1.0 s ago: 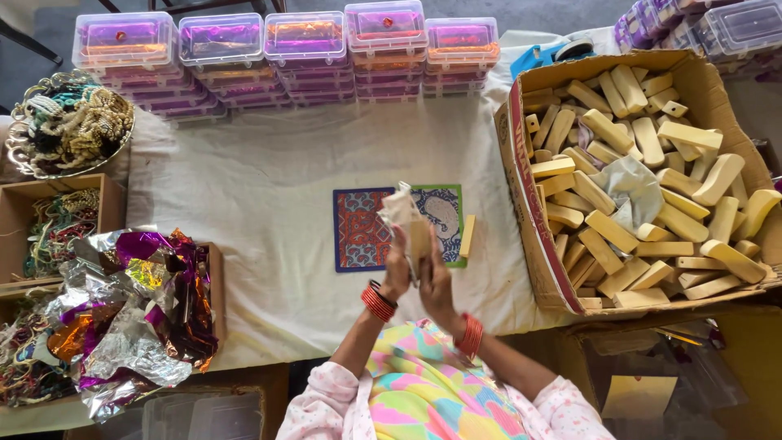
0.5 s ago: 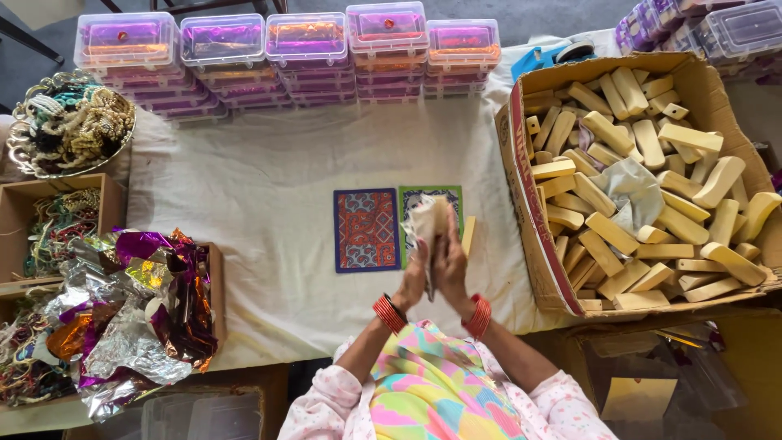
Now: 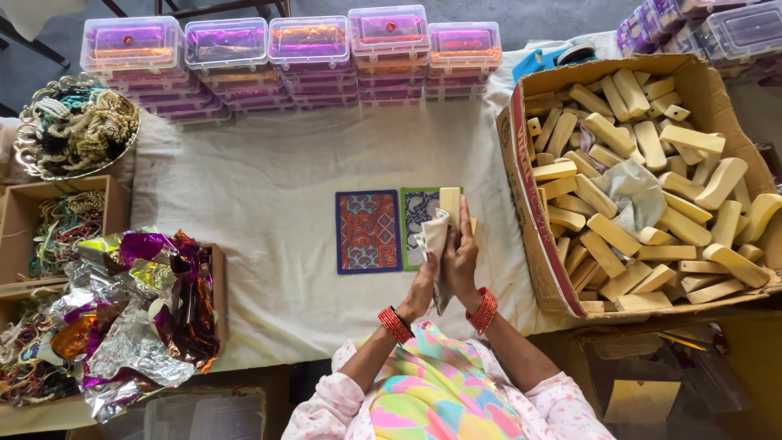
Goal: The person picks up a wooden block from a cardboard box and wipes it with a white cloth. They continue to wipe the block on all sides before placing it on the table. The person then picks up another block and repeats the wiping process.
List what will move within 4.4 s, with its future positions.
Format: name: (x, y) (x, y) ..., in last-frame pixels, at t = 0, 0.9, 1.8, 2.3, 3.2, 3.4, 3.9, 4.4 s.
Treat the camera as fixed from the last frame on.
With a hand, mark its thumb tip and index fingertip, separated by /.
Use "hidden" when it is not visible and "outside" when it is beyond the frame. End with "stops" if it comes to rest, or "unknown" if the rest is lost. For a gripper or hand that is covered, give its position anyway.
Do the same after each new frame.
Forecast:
white cloth: (434, 244) (395, 220) (433, 249) (420, 250) (410, 252) (407, 251) (423, 244) (420, 241)
pale wooden block: (450, 207) (410, 249) (444, 210) (438, 220) (432, 220) (432, 220) hidden hidden
pale wooden block: (474, 229) (474, 229) (474, 229) (474, 229) (473, 224) (444, 220) (436, 207) (436, 208)
left hand: (429, 253)/(447, 240) (384, 229)/(413, 223) (428, 255)/(447, 250) (409, 242)/(433, 238) (394, 240)/(419, 237) (396, 238)/(421, 236) (420, 252)/(436, 239) (416, 250)/(434, 237)
right hand: (451, 226)/(464, 197) (415, 266)/(422, 235) (446, 224)/(455, 197) (436, 231)/(444, 204) (465, 244)/(473, 215) (445, 242)/(455, 211) (438, 230)/(448, 198) (435, 233)/(449, 202)

